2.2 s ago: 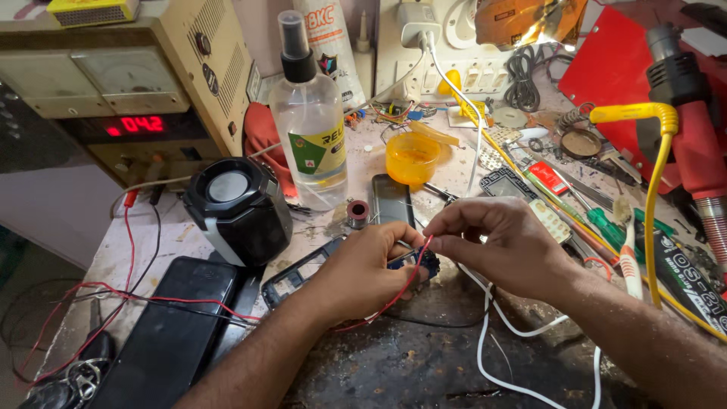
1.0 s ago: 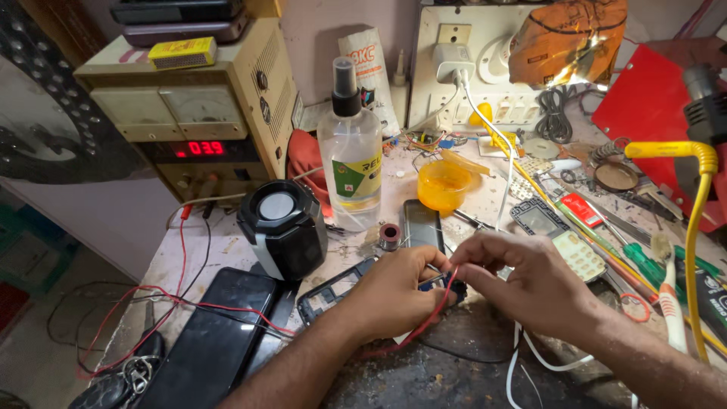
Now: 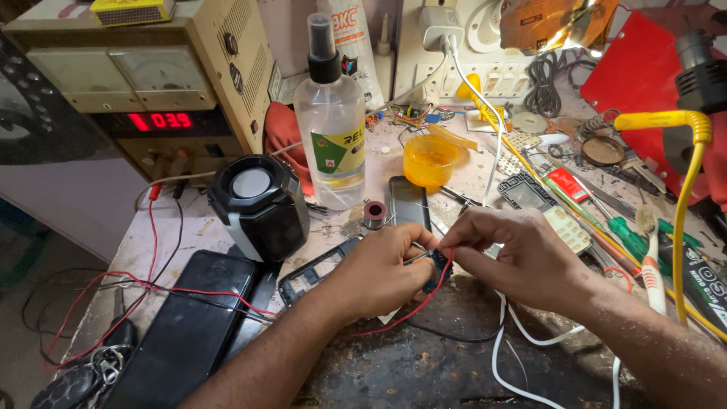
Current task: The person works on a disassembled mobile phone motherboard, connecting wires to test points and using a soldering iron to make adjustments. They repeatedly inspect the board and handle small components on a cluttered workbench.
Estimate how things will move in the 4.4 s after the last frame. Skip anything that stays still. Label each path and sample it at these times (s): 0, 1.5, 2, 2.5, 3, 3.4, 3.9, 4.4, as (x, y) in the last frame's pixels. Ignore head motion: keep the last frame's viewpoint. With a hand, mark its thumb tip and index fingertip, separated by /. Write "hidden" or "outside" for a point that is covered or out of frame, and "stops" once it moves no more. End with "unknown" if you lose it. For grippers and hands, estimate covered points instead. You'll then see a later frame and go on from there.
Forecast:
blue phone motherboard: (435, 268) (429, 271) (438, 257) (437, 253) (437, 258) (442, 260) (442, 263) (444, 269)
red power supply lead wire: (407, 316) (412, 334) (400, 312) (410, 285) (417, 314) (420, 320) stops
left hand: (424, 268)/(435, 255) (434, 242)/(440, 254) (432, 237)/(438, 239) (432, 230)/(446, 239) (423, 247)/(433, 238) (428, 251)/(433, 241) (430, 252)/(436, 235) (437, 263)/(437, 233)
right hand: (453, 253)/(448, 248) (453, 257)/(449, 251) (471, 256)/(467, 245) (471, 259)/(465, 245) (476, 279)/(471, 271) (473, 265)/(470, 258) (470, 269)/(469, 251) (473, 287)/(440, 233)

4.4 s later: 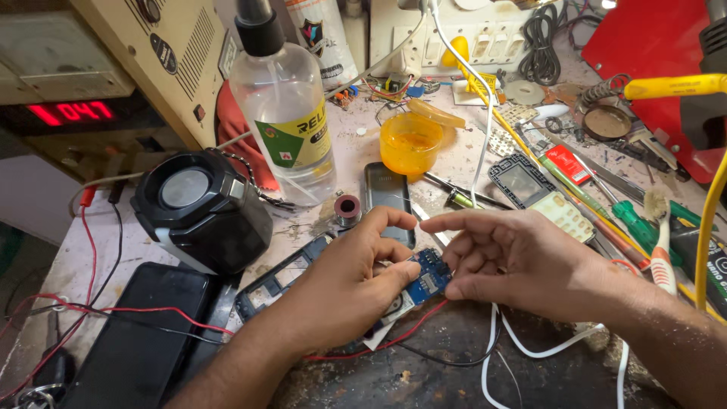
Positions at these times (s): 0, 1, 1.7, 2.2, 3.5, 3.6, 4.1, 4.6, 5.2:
blue phone motherboard: (424, 276) (416, 286) (415, 288) (422, 288) (412, 282) (411, 282) (418, 283) (425, 275) (403, 196)
left hand: (414, 270)/(415, 232) (430, 320)/(422, 237) (427, 319)/(423, 246) (430, 325)/(418, 241) (400, 314)/(416, 251) (401, 313)/(419, 245) (404, 312)/(415, 232) (407, 293)/(426, 220) (419, 203)/(432, 208)
right hand: (458, 294)/(420, 230) (452, 287)/(432, 254) (462, 285)/(446, 248) (468, 283)/(441, 244) (449, 265)/(430, 263) (450, 266)/(427, 263) (453, 267)/(432, 263) (451, 265)/(427, 257) (473, 205)/(441, 204)

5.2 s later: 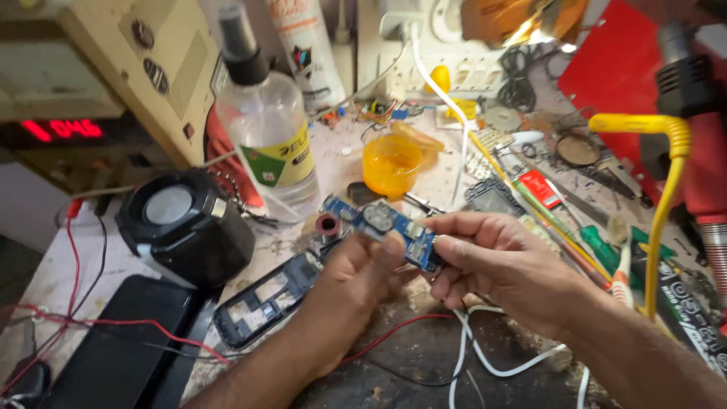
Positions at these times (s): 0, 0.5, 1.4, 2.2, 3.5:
blue phone motherboard: (383, 229) (391, 222) (384, 234) (383, 204) (354, 206)
yellow soldering iron: (621, 123) (621, 123) (621, 123) (621, 123) (612, 200)
left hand: (395, 239)/(410, 241) (401, 246)/(394, 209) (393, 259)/(394, 238) (405, 222)/(386, 175) (382, 209)/(346, 182)
right hand: (447, 240)/(419, 236) (449, 229)/(425, 220) (447, 238)/(432, 231) (582, 133)/(619, 127) (559, 171)/(560, 141)

